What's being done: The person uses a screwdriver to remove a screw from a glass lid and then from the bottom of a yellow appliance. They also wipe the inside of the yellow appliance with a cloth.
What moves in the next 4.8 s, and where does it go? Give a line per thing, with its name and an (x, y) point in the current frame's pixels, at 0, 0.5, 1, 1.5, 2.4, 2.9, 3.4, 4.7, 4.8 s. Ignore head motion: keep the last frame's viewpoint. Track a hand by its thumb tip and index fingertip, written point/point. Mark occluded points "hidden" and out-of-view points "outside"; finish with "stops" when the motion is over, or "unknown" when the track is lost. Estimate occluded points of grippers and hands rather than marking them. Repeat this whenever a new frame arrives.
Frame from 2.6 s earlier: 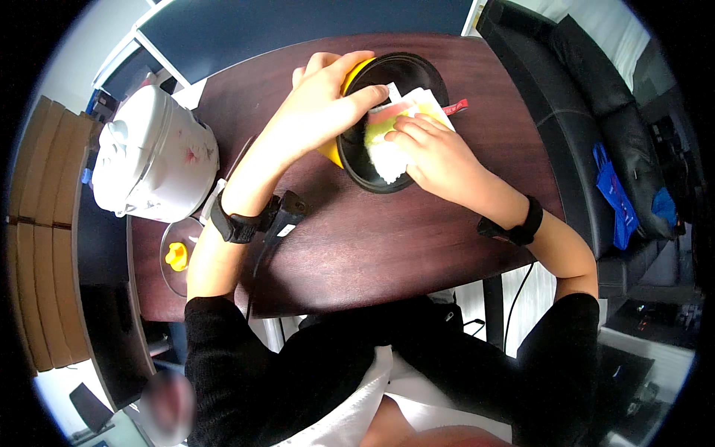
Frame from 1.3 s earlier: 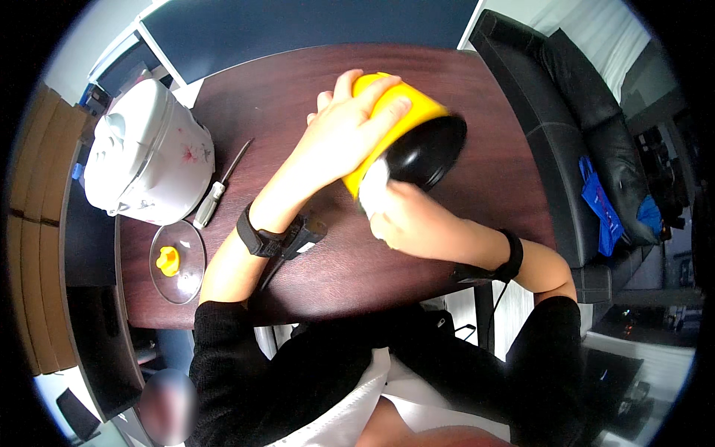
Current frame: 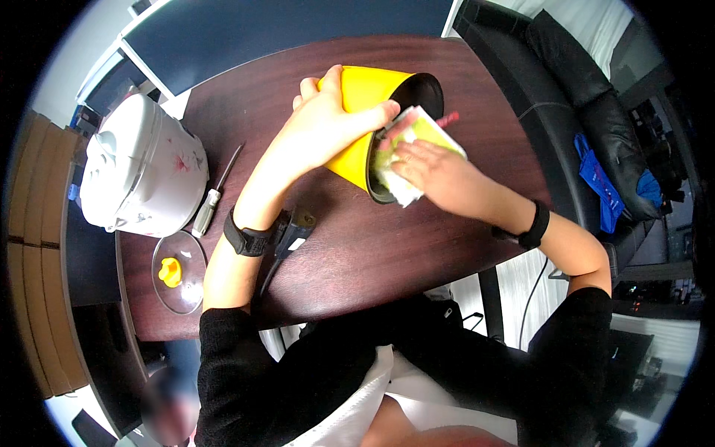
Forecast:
yellow electric pot: (378, 125) (366, 118) (370, 125) (378, 124) (365, 128) (373, 134) (385, 139) (383, 144) (385, 146)
white and yellow-green cloth: (413, 151) (410, 131) (417, 112) (428, 121) (419, 168) (421, 125) (387, 135) (395, 221) (387, 225)
left hand: (386, 113)/(332, 72) (372, 105)/(319, 74) (396, 124)/(346, 72) (397, 162)/(359, 83) (377, 149)/(330, 79) (382, 160)/(346, 79) (383, 147)/(352, 87) (393, 163)/(365, 91) (394, 162)/(366, 91)
right hand: (417, 174)/(398, 160) (426, 152)/(399, 137) (427, 103)/(404, 87) (415, 132)/(404, 134) (436, 149)/(425, 150) (445, 98)/(422, 101) (384, 143)/(379, 139) (371, 195)/(369, 184) (368, 189)/(362, 179)

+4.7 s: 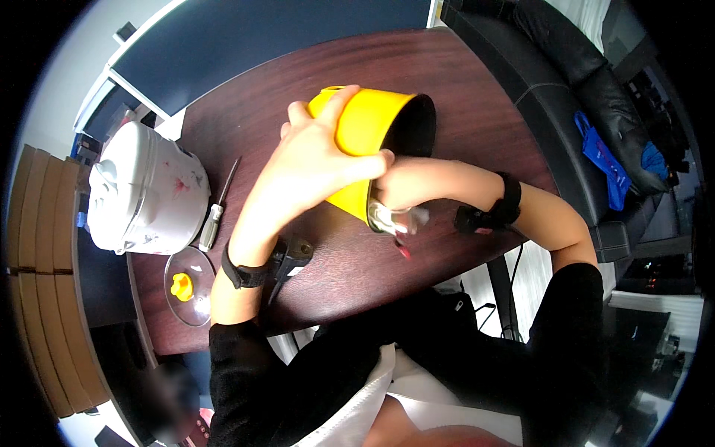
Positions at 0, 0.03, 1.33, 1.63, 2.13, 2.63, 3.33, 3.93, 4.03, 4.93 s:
yellow electric pot: (371, 145) (373, 147) (331, 124) (326, 122) (333, 127) (335, 150) (335, 132) (325, 112) stops
white and yellow-green cloth: (397, 219) (389, 224) (485, 115) (434, 117) (429, 116) (432, 110) stops
gray and white screwdriver: (219, 206) (219, 206) (219, 206) (219, 206) (219, 206) (219, 206) (219, 206) (219, 206) (219, 206) (227, 188)
left hand: (381, 163)/(349, 94) (382, 163)/(349, 94) (284, 88)/(293, 97) (267, 83)/(281, 109) (285, 91)/(295, 97) (288, 137)/(307, 84) (280, 104)/(287, 86) (247, 113)/(252, 117) (235, 136)/(230, 141) (208, 167)/(216, 163)
right hand: (369, 196)/(366, 185) (365, 191)/(358, 180) (494, 107)/(486, 100) (482, 107)/(477, 96) (429, 123)/(419, 99) (400, 185)/(389, 163) (368, 207)/(376, 179) (319, 188)/(318, 141) (331, 181)/(331, 135) (334, 186)/(338, 136)

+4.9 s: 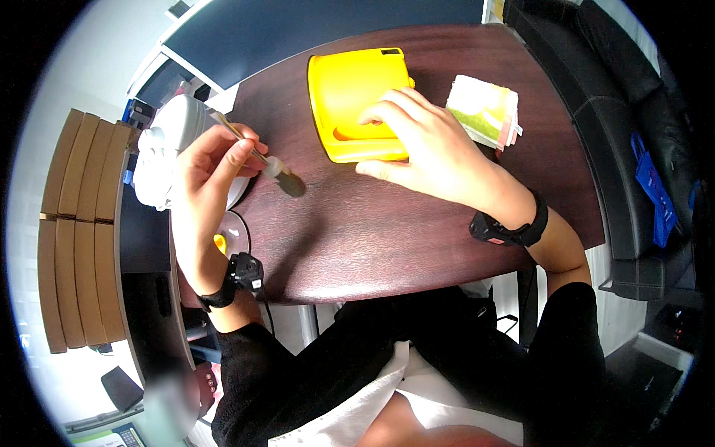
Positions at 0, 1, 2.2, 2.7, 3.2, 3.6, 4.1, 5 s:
yellow electric pot: (357, 103) (348, 94) (312, 94) (312, 94) (315, 96) (306, 102) (315, 97) (319, 100)
gray and white screwdriver: (264, 160) (450, 24) (400, 91) (402, 95) (406, 104) (402, 112) (415, 97) (405, 107)
left hand: (247, 140)/(255, 137) (299, 79)/(297, 83) (245, 84)/(257, 83) (247, 78)/(263, 82) (264, 74)/(285, 86) (267, 74)/(278, 82) (259, 72)/(279, 80) (259, 74)/(269, 81)
right hand: (363, 169)/(371, 122) (473, 43)/(478, 65) (422, 104)/(429, 97) (422, 106)/(431, 105) (421, 115)/(435, 111) (419, 125)/(426, 116) (431, 107)/(440, 102) (422, 122)/(437, 115)

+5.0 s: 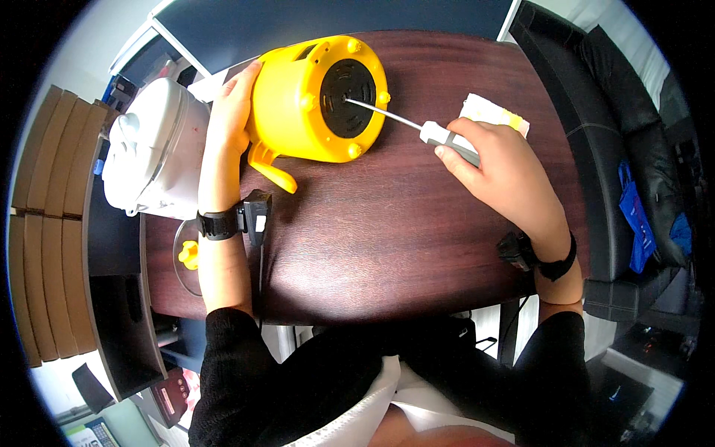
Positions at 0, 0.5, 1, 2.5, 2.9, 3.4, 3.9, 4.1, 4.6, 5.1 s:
gray and white screwdriver: (425, 130) (427, 141) (419, 143) (413, 136) (409, 136) (412, 134) (418, 146) stops
right hand: (441, 150)/(456, 143) (450, 162)/(460, 145) (434, 161)/(446, 161) (428, 157)/(439, 141) (423, 155)/(434, 150) (426, 146)/(435, 153) (444, 144)/(435, 178) (442, 151)/(432, 185) stops

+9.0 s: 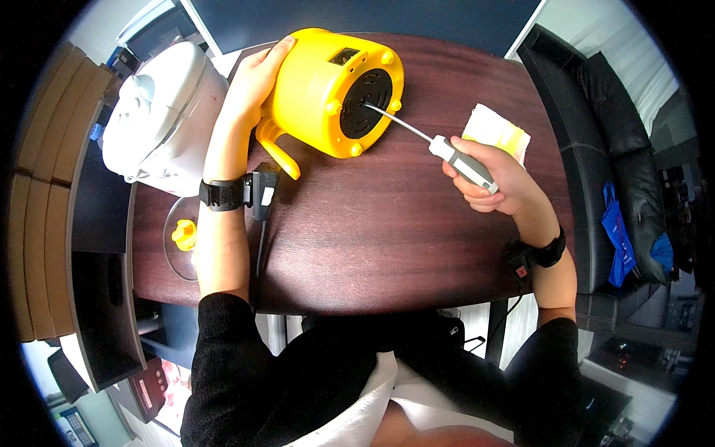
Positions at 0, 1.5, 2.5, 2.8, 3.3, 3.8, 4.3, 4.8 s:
gray and white screwdriver: (435, 143) (429, 139) (439, 126) (439, 125) (436, 128) (439, 126) (437, 128) (429, 131)
right hand: (457, 139)/(455, 174) (466, 146)/(449, 149) (468, 147)/(479, 125) (466, 153)/(477, 129) (477, 137)/(463, 135) (474, 138)/(461, 133) (471, 141)/(459, 136) (453, 162)/(459, 134)

